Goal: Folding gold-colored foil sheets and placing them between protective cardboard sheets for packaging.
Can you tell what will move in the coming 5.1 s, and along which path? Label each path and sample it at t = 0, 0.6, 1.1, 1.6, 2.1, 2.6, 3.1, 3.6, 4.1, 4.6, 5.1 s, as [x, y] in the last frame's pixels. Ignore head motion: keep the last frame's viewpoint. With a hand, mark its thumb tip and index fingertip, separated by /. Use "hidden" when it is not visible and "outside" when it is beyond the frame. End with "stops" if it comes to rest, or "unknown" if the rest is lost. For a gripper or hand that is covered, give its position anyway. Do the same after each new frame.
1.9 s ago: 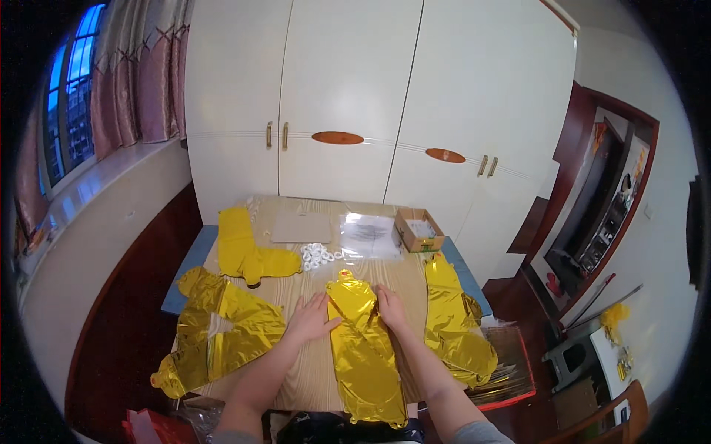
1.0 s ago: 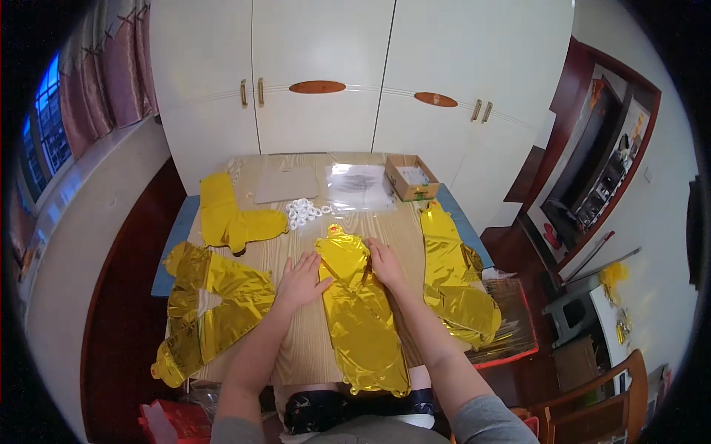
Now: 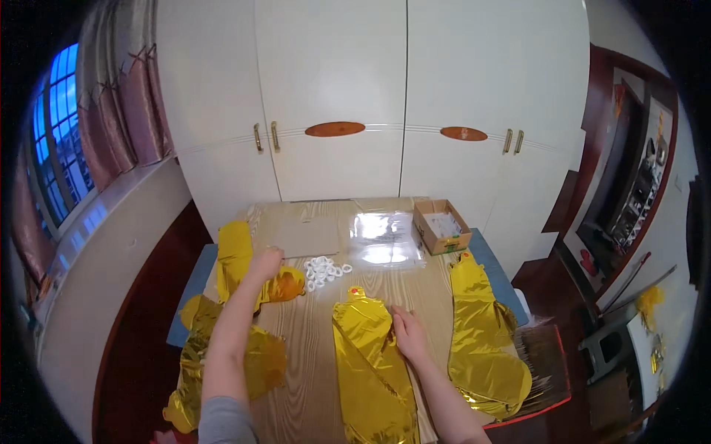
cardboard sheet with printed front: [307, 238] [311, 236] [306, 232] [382, 350] [377, 353] stops
left hand: [282, 259]/[279, 257] [289, 257]/[286, 255] [287, 239]/[285, 236] [353, 390]/[353, 379] [362, 383]/[368, 357] [361, 385]/[369, 363] [362, 386]/[370, 362] [362, 387]/[370, 364] [361, 387]/[372, 367] [362, 387]/[373, 366] [357, 388]/[380, 375]
right hand: [398, 316]/[393, 307] [401, 317]/[398, 307] [408, 312]/[405, 303] [413, 345]/[421, 315] [409, 348]/[414, 321] [396, 364]/[403, 335] [390, 377]/[394, 346] [389, 376]/[393, 346] unknown

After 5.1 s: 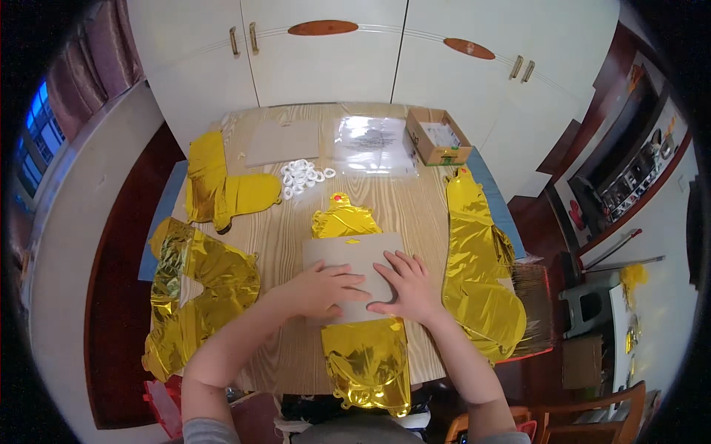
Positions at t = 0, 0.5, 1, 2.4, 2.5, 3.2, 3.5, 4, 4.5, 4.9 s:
gold foil balloon: [363, 331] [363, 331] [362, 337] [352, 319] [352, 324] stops
cardboard sheet with printed front: [354, 277] [354, 277] [354, 277] [349, 292] [346, 298] [351, 333] stops
left hand: [337, 314]/[363, 299] [335, 316]/[368, 301] [335, 314]/[368, 300] [321, 386]/[331, 353] [328, 385]/[325, 359] [327, 377]/[316, 375] [326, 379]/[316, 377] [383, 409]/[378, 384] [385, 411]/[384, 373] [378, 411]/[373, 371]
right hand: [371, 308]/[379, 265] [422, 395]/[393, 348] [397, 368]/[388, 360] [379, 319]/[376, 313] [379, 326]/[377, 320] [396, 386]/[405, 321] [393, 379]/[405, 323] [391, 373]/[402, 329] [393, 370]/[404, 329] [391, 377]/[403, 331]

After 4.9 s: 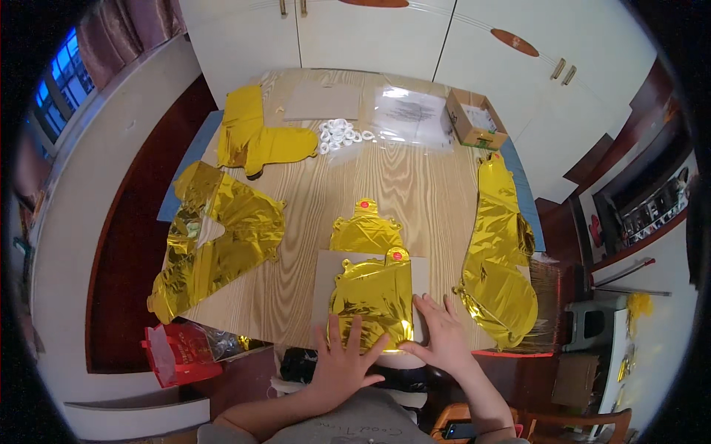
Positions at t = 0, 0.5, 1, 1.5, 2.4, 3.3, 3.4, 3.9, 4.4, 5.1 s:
cardboard sheet with printed front: [371, 293] [371, 293] [371, 293] [369, 293] [416, 230] [448, 223] stops
left hand: [380, 381]/[383, 337] [353, 371]/[322, 320] [391, 366]/[404, 344] [390, 381]/[409, 343] [389, 380]/[407, 342] [386, 382]/[406, 344] [384, 382]/[407, 343] [387, 381]/[407, 343] [387, 381]/[409, 345] [389, 377]/[395, 333]
right hand: [401, 345]/[420, 299] [407, 323]/[417, 298] [408, 321]/[415, 299] [406, 308]/[413, 252] [455, 197]/[468, 207] [393, 282]/[402, 259] [395, 284]/[399, 263] [402, 274]/[405, 248] [379, 312]/[367, 289] [378, 299]/[368, 276]

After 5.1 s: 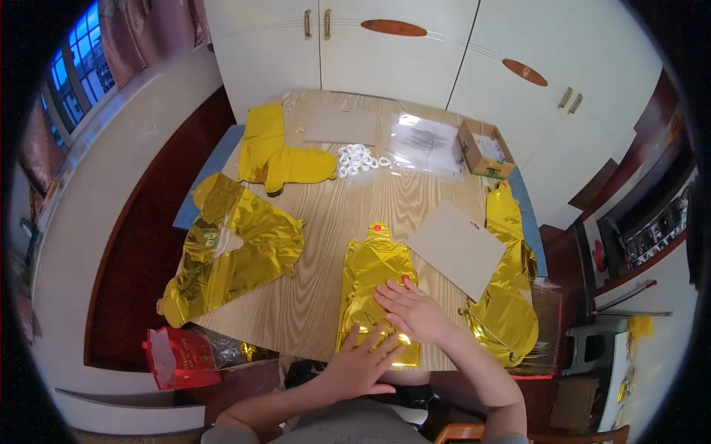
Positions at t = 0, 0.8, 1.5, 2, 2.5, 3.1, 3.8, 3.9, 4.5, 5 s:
cardboard sheet with printed front: [457, 248] [457, 248] [457, 248] [457, 248] [457, 248] [457, 248] [457, 248] [457, 248] [461, 241] [386, 347]
left hand: [394, 392]/[403, 350] [386, 391]/[392, 349] [381, 392]/[389, 348] [379, 395]/[387, 348] [360, 391]/[348, 339] [400, 383]/[394, 338] [400, 388]/[396, 338] [399, 388]/[396, 338] [386, 372]/[387, 324] [316, 319]/[310, 284]
right hand: [388, 318]/[379, 296] [386, 317]/[377, 296] [393, 384]/[389, 365] [399, 381]/[397, 362] [402, 379]/[395, 365] [404, 377]/[398, 366] [414, 300]/[417, 268] [416, 293]/[419, 261] [470, 218]/[480, 205] [378, 411]/[359, 388]

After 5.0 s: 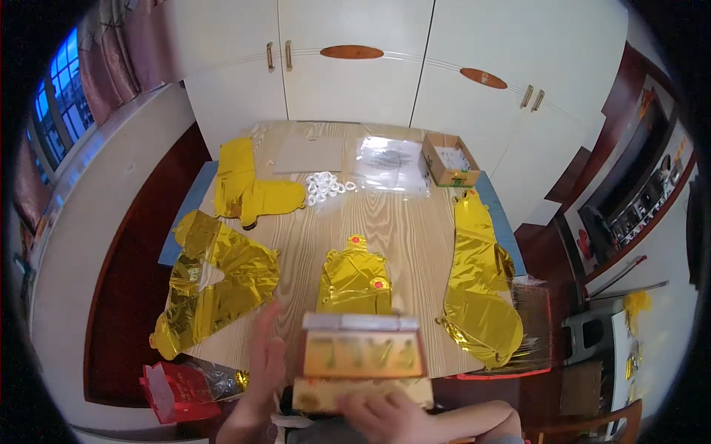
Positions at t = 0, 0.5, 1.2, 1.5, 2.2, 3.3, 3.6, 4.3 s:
gold foil balloon: [355, 286] [355, 286] [355, 286] [348, 276] [350, 274] [350, 273] [349, 274] [340, 281]
cardboard sheet with printed front: [362, 361] [350, 355] [350, 341] [351, 338] hidden [350, 336] stops
left hand: [294, 342]/[284, 309] [350, 381]/[361, 358] [366, 369]/[366, 336] [369, 366]/[370, 332] unknown
right hand: [366, 422]/[342, 402] [346, 411]/[334, 398] [382, 301]/[379, 283] [385, 298]/[382, 280] [372, 270]/[381, 249] [368, 271]/[373, 259] [372, 276]/[371, 272] [379, 301]/[375, 290]

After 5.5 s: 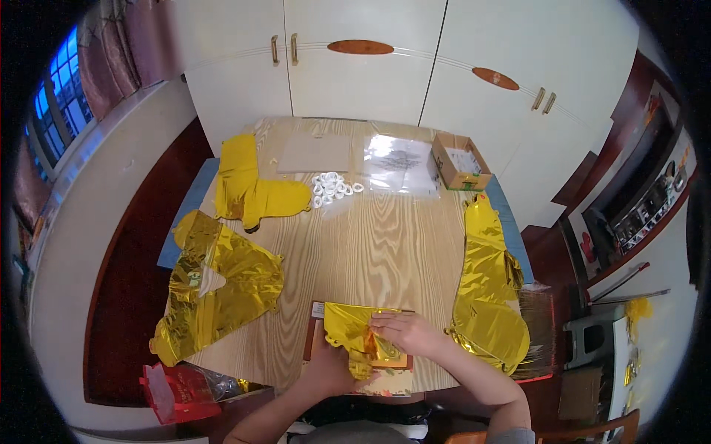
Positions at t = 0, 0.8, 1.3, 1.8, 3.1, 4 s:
gold foil balloon: [355, 331] [361, 338] [366, 338] [367, 336] [359, 351] [354, 347]
left hand: [377, 373]/[368, 338] [355, 326]/[359, 298] [363, 337]/[362, 304] [360, 341]/[359, 303] [376, 334]/[390, 305] [382, 327]/[395, 301]
right hand: [389, 337]/[377, 328] [387, 336]/[375, 330] [391, 351]/[379, 333] [373, 348]/[382, 314] [373, 359]/[384, 328] [373, 345]/[369, 336]

